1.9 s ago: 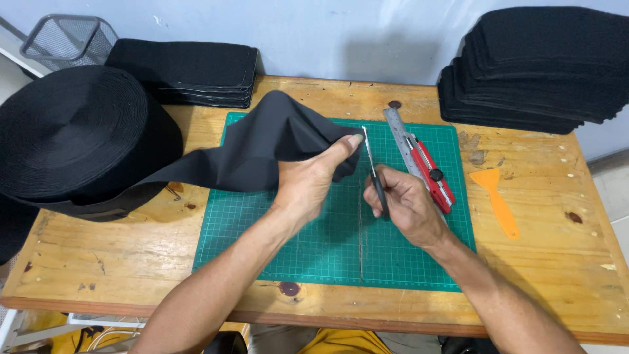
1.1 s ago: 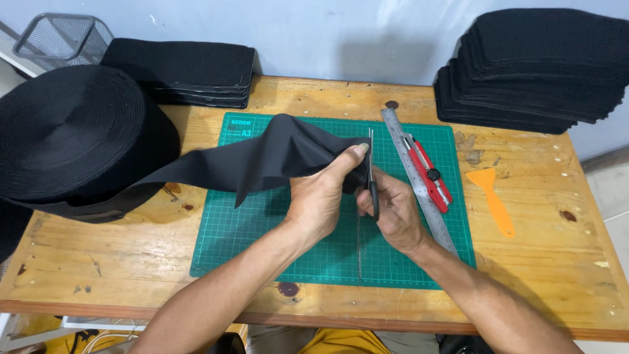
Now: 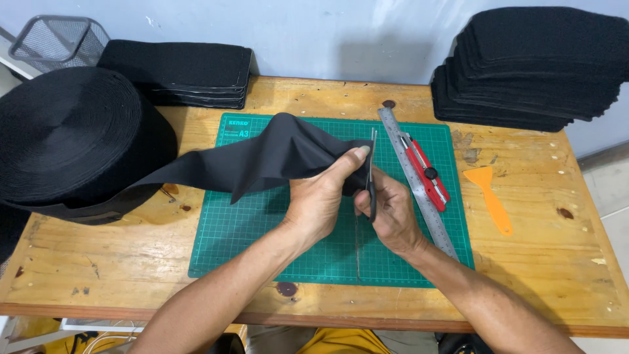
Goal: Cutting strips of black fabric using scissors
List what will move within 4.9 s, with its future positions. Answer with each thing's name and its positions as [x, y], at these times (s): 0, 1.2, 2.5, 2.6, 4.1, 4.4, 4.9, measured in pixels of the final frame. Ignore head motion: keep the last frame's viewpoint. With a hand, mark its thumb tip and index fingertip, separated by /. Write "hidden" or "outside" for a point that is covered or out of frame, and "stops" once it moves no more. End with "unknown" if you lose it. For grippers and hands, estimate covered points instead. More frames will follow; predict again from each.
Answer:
cut piece of black fabric: [296, 148] [292, 144] [295, 143] [295, 142] [294, 129] [294, 124] [294, 118]
left hand: [363, 152]/[355, 154] [365, 147]/[355, 151] [364, 151]/[355, 153] [367, 153]/[355, 150] [362, 152]/[342, 137] [358, 161]/[342, 144] [346, 159]/[331, 142]
right hand: [355, 189]/[354, 201] [359, 190]/[358, 208] [352, 194]/[358, 208] [355, 193]/[359, 209] [358, 199]/[360, 212] [359, 199]/[359, 211] [356, 203]/[361, 215]

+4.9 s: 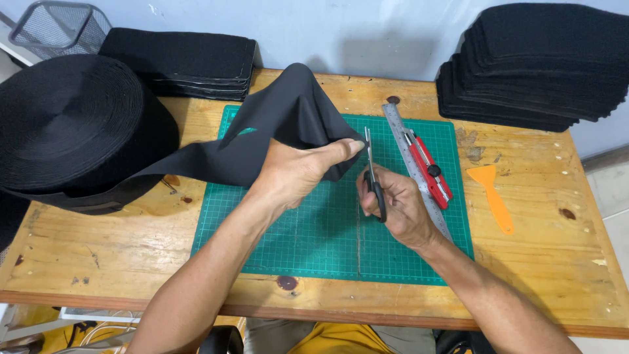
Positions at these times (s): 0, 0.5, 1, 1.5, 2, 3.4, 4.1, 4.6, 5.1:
left hand: [351, 153]/[336, 136] [351, 151]/[339, 139] [346, 157]/[335, 141] [343, 163]/[331, 143] [338, 159]/[329, 139] [370, 140]/[334, 136] [360, 147]/[331, 136] [363, 153]/[334, 135] [355, 153]/[339, 135]
right hand: [360, 198]/[364, 210] [356, 200]/[363, 214] [355, 202]/[361, 215] [355, 205]/[362, 217] [352, 201]/[362, 216] [365, 187]/[359, 198] [364, 190]/[361, 205] [363, 196]/[366, 213] [361, 198]/[369, 213]

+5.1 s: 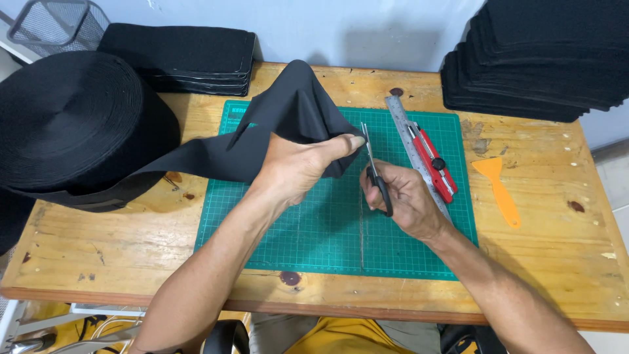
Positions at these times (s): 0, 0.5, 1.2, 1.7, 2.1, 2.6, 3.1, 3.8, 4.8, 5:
black-handled scissors: [374, 168] [373, 172] [371, 172] [369, 173] [369, 175] [369, 174] [419, 136] [389, 148] [362, 192] [387, 161]
cut piece of black fabric: [300, 108] [302, 107] [299, 105] [300, 104] [303, 107] [303, 107] [287, 107] [312, 109] [302, 158] [321, 168]
left hand: [356, 147]/[340, 129] [354, 149]/[341, 138] [350, 148]/[339, 135] [346, 154]/[337, 137] [348, 156]/[339, 131] [346, 155]/[338, 137] [358, 121]/[333, 105] [314, 82]/[306, 81] [324, 91]/[310, 95] [351, 106]/[340, 108]
right hand: [363, 193]/[371, 208] [367, 196]/[368, 211] [365, 197]/[371, 210] [364, 202]/[372, 212] [364, 203]/[373, 212] [359, 203]/[374, 212] [414, 147]/[397, 170] [374, 176]/[392, 146] [358, 224]/[366, 208] [371, 183]/[384, 198]

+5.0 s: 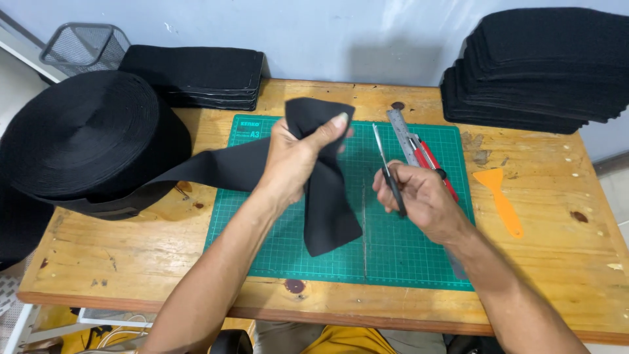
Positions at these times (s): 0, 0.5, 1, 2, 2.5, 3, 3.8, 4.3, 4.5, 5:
cut piece of black fabric: [324, 177] [334, 186] [335, 189] [339, 193] [339, 192] [348, 199] [353, 201] [353, 202] [353, 202] [348, 200]
left hand: [352, 118]/[342, 121] [356, 131]/[343, 132] [358, 136]/[347, 132] [366, 137]/[353, 136] [364, 133]/[351, 133] [364, 141]/[351, 143] [363, 143]/[350, 143] [365, 146]/[350, 143] [365, 146]/[351, 143] [369, 145]/[356, 145]
right hand: [371, 191]/[385, 205] [367, 189]/[385, 212] [365, 191]/[383, 208] [362, 189]/[379, 206] [365, 186]/[379, 205] [362, 190]/[372, 207] [359, 188]/[365, 207] [360, 187]/[362, 205] [362, 187]/[364, 203] [366, 188]/[367, 205]

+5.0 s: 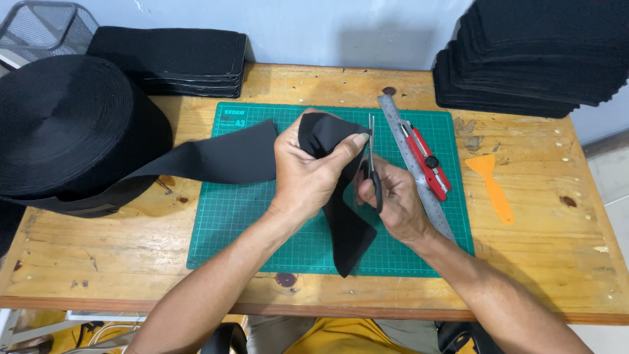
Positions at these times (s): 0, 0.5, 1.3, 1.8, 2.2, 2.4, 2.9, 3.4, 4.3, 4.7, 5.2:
black-handled scissors: [371, 164] [371, 165] [365, 164] [363, 165] [362, 167] [361, 168] [360, 168] stops
cut piece of black fabric: [339, 194] [332, 188] [316, 185] [314, 186] [309, 186] [308, 186] [307, 185] [305, 186] [302, 186] stops
left hand: [361, 135]/[347, 135] [356, 133]/[342, 137] [346, 133]/[334, 133] [348, 133]/[332, 133] [348, 137]/[335, 133] [348, 138]/[334, 134] [346, 137]/[332, 133] [343, 138]/[329, 132] stops

